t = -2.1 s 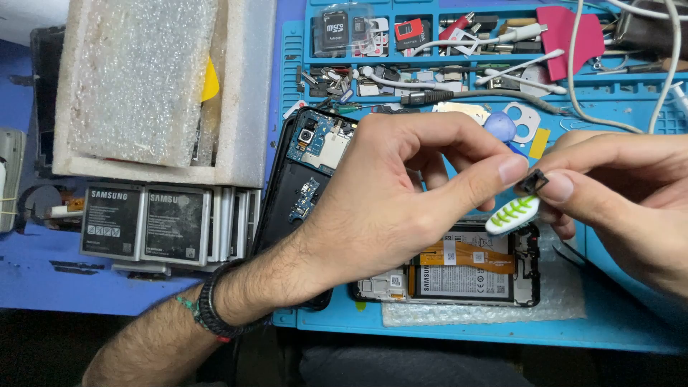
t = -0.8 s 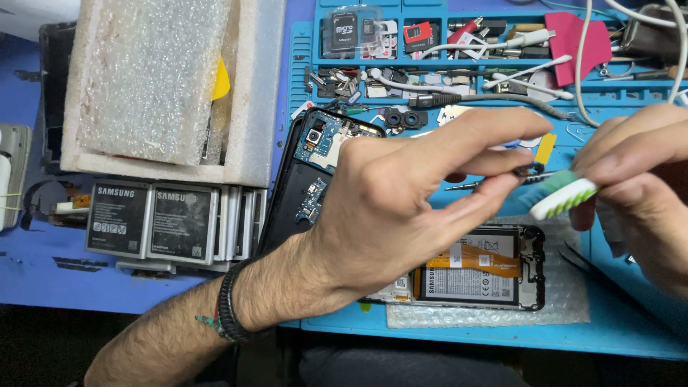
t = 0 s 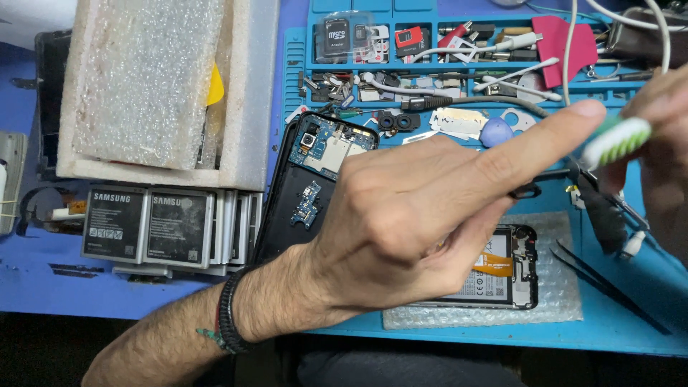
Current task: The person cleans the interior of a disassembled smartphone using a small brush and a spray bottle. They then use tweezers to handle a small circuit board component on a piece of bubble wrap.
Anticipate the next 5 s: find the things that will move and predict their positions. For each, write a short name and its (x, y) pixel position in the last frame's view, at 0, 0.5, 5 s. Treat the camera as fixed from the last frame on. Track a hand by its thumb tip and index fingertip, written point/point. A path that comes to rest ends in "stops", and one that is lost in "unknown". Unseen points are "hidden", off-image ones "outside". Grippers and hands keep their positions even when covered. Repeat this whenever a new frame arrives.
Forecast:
green and white toothbrush: (616, 142) (556, 198) hidden
small black phone component: (525, 191) hidden (339, 212)
left hand: (488, 169)/(572, 127) (489, 187)/(579, 143) (295, 204)/(250, 229)
right hand: (653, 136)/(626, 136) (603, 172)/(585, 156) unknown

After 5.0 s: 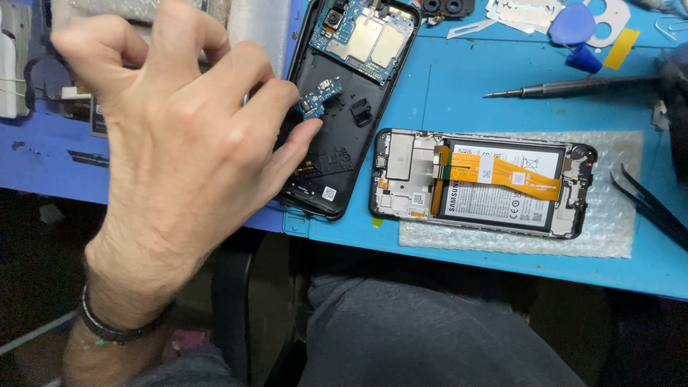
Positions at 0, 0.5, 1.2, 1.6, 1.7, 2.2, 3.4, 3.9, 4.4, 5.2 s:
green and white toothbrush: hidden hidden (408, 142) (349, 142) (358, 143) (557, 183) outside (443, 206) (551, 172) hidden
small blue circuit board: (318, 97) (320, 113) stops
left hand: (312, 98)/(260, 114) (361, 154)/(338, 135) (389, 187)/(408, 132) (335, 175)/(387, 59) (345, 177)/(392, 74) (526, 215)/(600, 150) outside (440, 243)/(473, 172) (537, 208)/(536, 145) (420, 242)/(461, 128)

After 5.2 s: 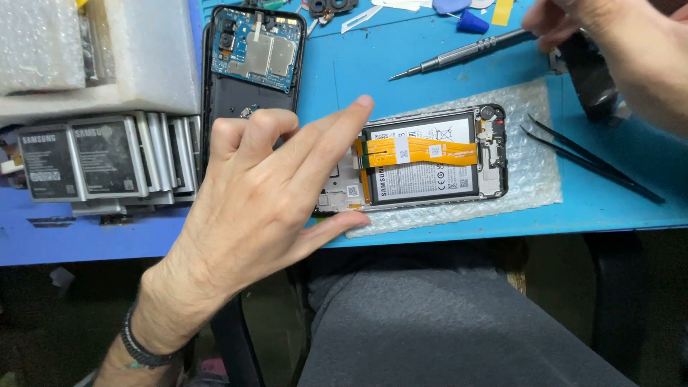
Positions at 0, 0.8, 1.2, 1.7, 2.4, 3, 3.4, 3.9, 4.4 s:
green and white toothbrush: hidden hidden outside outside (452, 81) (463, 34) (447, 49) (419, 113) (414, 100)
phone frame with battery and orange flex cable: (409, 161) (375, 181) (402, 184) (334, 34) outside outside outside outside outside
left hand: (364, 222)/(355, 101) (382, 217)/(303, 76) (448, 272)/(357, 16) (249, 65)/outside outside outside outside outside outside
right hand: outside/(540, 27) outside/(547, 15) outside outside (493, 40)/(488, 34) (486, 32)/(483, 21) (466, 36)/(471, 33) (475, 42)/(473, 37) (439, 60)/(439, 65)

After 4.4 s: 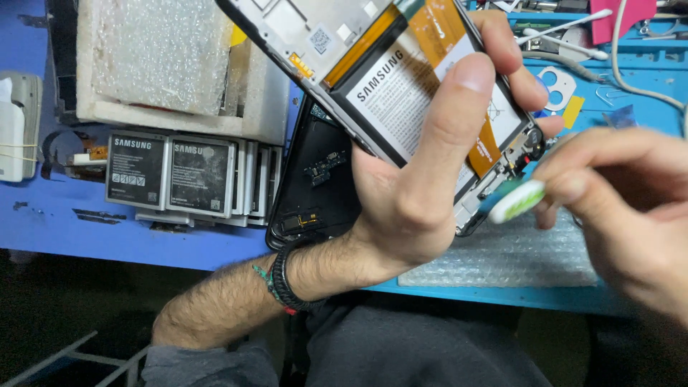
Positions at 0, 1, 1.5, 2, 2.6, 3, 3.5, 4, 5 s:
green and white toothbrush: (516, 201) (490, 225) (538, 169) (474, 245) (482, 231) (490, 233) (567, 166) (492, 238) (563, 182)
phone frame with battery and orange flex cable: (398, 91) (390, 90) (382, 93) (386, 102) (389, 90) (400, 97) (397, 91) (400, 94) (384, 92)
left hand: (473, 67)/(509, 58) (496, 84)/(519, 90) (500, 90)/(507, 73) (502, 98)/(517, 76) (486, 75)/(508, 69) (485, 71)/(515, 62) (482, 68)/(513, 59) (479, 75)/(507, 61) (485, 74)/(511, 68)
right hand: (552, 180)/(541, 178) (537, 187)/(529, 191) (550, 173)/(540, 171) (527, 195)/(519, 192) (555, 164)/(545, 178) (565, 170)/(554, 181) (597, 159)/(573, 172) (554, 196)/(545, 193) (552, 198)/(558, 204)

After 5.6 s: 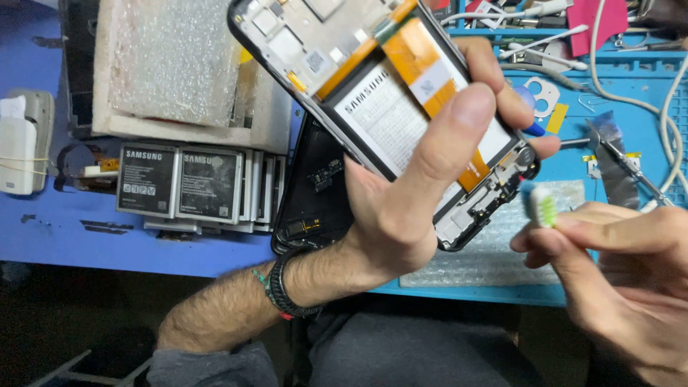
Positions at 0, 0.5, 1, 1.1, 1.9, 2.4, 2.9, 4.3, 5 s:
green and white toothbrush: (541, 206) (515, 208) (516, 197) (557, 197) (534, 205) (594, 181) (513, 233) (599, 172) (585, 143)
phone frame with battery and orange flex cable: (387, 108) (365, 103) (372, 91) (391, 98) (394, 101) (419, 100) (429, 95) (496, 99) (520, 138)
left hand: (482, 105)/(498, 89) (460, 102)/(477, 79) (454, 86)/(483, 70) (477, 90)/(499, 71) (441, 89)/(468, 66) (436, 68)/(521, 84) (479, 88)/(519, 90) (557, 128)/(561, 77) (552, 172)/(530, 51)
right hand: (540, 231)/(572, 227) (519, 228)/(551, 231) (527, 210)/(553, 221) (540, 215)/(567, 221) (545, 220)/(546, 232) (647, 169)/(622, 160) (563, 192)/(553, 186) (651, 165)/(636, 148) (591, 139)/(590, 133)

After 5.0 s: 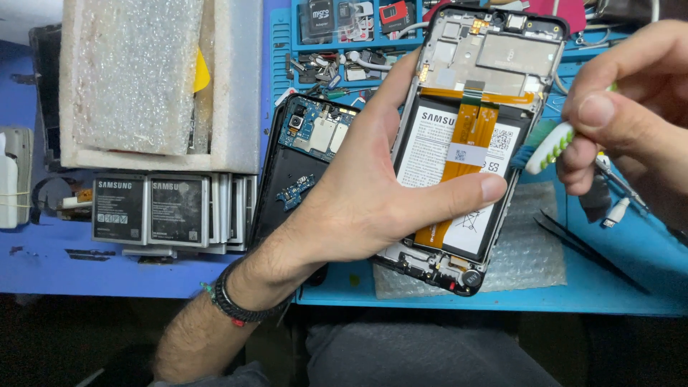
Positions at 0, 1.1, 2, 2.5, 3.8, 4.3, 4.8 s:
green and white toothbrush: (547, 147) (551, 197) (586, 147) (596, 121) (566, 141) (612, 113) hidden
phone frame with battery and orange flex cable: (469, 151) (497, 177) (508, 188) (507, 176) (502, 183) (499, 195) (489, 43)
left hand: (495, 187)/(475, 61) (515, 223)/(512, 86) (521, 226)/(520, 98) (522, 225)/(522, 84) (520, 227)/(522, 100) (542, 221)/(494, 71) (395, 97)/outside
right hand: (552, 144)/(553, 137) (588, 150)/(583, 144) (628, 90)/(623, 93) (615, 109)/(618, 91) (606, 94)/(604, 93) (577, 133)/(575, 119) (631, 77)/(623, 68)

